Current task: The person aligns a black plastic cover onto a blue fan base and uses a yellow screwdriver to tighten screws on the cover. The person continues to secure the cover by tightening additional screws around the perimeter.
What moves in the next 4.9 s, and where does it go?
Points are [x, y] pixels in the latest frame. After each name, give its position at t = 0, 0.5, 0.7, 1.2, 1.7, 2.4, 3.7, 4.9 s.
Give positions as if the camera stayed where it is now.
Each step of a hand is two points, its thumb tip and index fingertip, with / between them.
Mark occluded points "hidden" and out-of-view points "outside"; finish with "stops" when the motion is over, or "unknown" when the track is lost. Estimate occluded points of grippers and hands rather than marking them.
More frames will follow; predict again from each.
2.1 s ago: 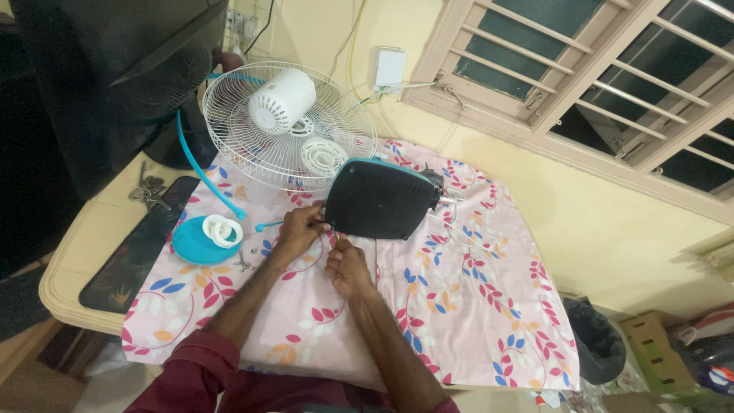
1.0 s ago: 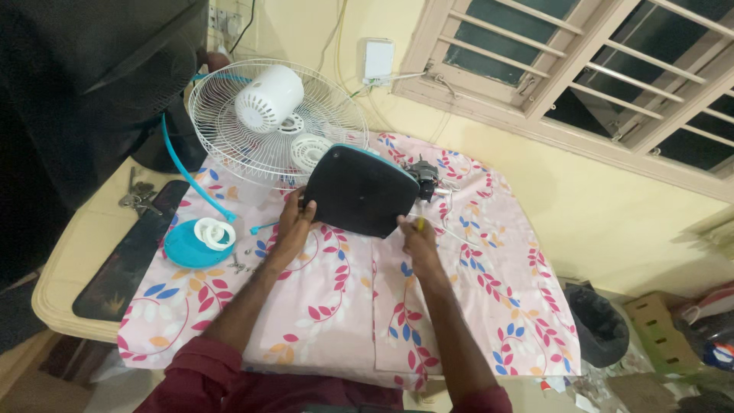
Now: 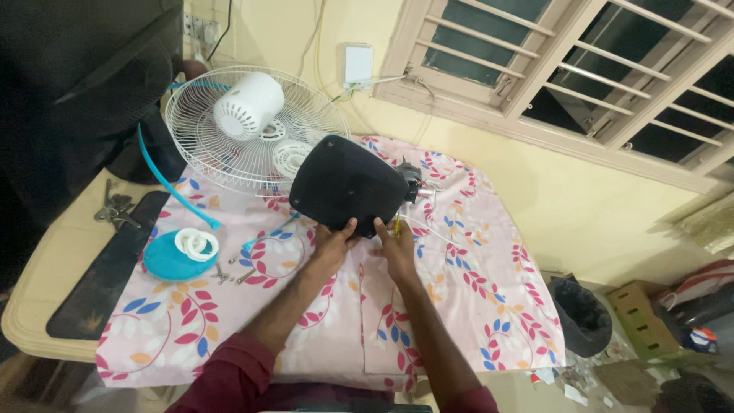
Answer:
yellow screwdriver: [397, 225] [376, 255] [379, 253] [378, 252] [376, 253] [377, 252] [378, 255] [376, 249]
right hand: [380, 223]/[385, 228] [375, 259]/[383, 254] [379, 257]/[386, 257] [377, 254]/[382, 255] [374, 256]/[379, 254] [374, 253]/[381, 251] stops

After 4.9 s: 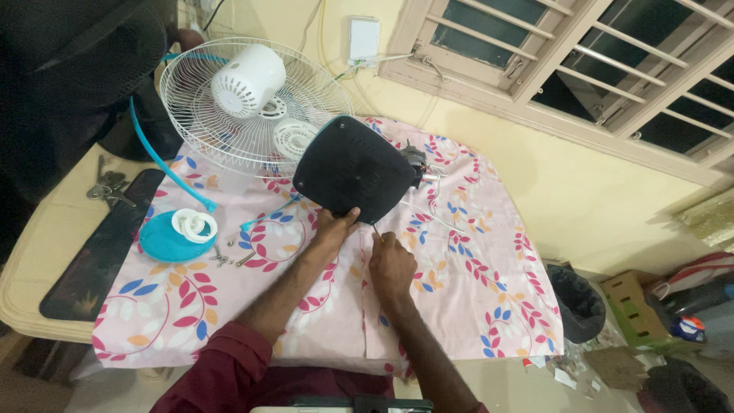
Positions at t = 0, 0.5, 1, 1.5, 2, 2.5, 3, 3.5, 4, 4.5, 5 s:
yellow screwdriver: [377, 235] [381, 240] [379, 234] [377, 233] [379, 239] [375, 232] [377, 237] [375, 232] [377, 233] [397, 222] [417, 204]
left hand: [357, 210]/[351, 202] [357, 211]/[351, 199] [356, 208]/[350, 197] [356, 209]/[351, 199] [355, 207]/[350, 197] [355, 208]/[351, 197] [355, 208]/[350, 199] [357, 209]/[355, 205] [356, 207]/[355, 205] [354, 205]/[351, 197] [367, 214]/[376, 220]
right hand: [375, 236]/[384, 242] [378, 243]/[385, 240] [383, 229]/[386, 239] [378, 237]/[382, 237] [374, 241]/[385, 236] [377, 234]/[381, 243] [375, 237]/[379, 236] [376, 232]/[378, 240] [385, 235]/[376, 232] [399, 219]/[398, 241] [392, 197]/[401, 203]

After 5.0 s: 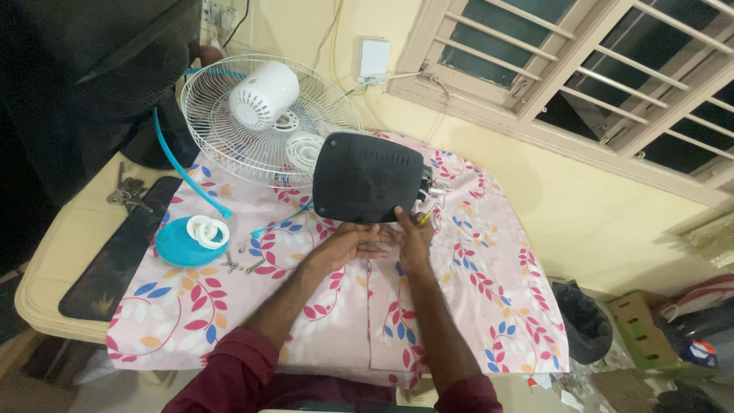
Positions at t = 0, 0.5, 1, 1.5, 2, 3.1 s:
blue fan base with black cover: [367, 178] [389, 197] [377, 200] [378, 209] stops
yellow screwdriver: [425, 218] [443, 218] [433, 221] [372, 208] [363, 208] [358, 218]
left hand: [376, 227]/[385, 233] [336, 194]/[345, 197] [353, 199]/[335, 172] [344, 198]/[338, 187] [341, 197]/[334, 166] [331, 193]/[326, 169]
right hand: [401, 211]/[410, 217] [423, 211]/[435, 218] [406, 222]/[423, 222] [367, 206]/[371, 197] [354, 206]/[361, 195] [352, 212]/[358, 207]

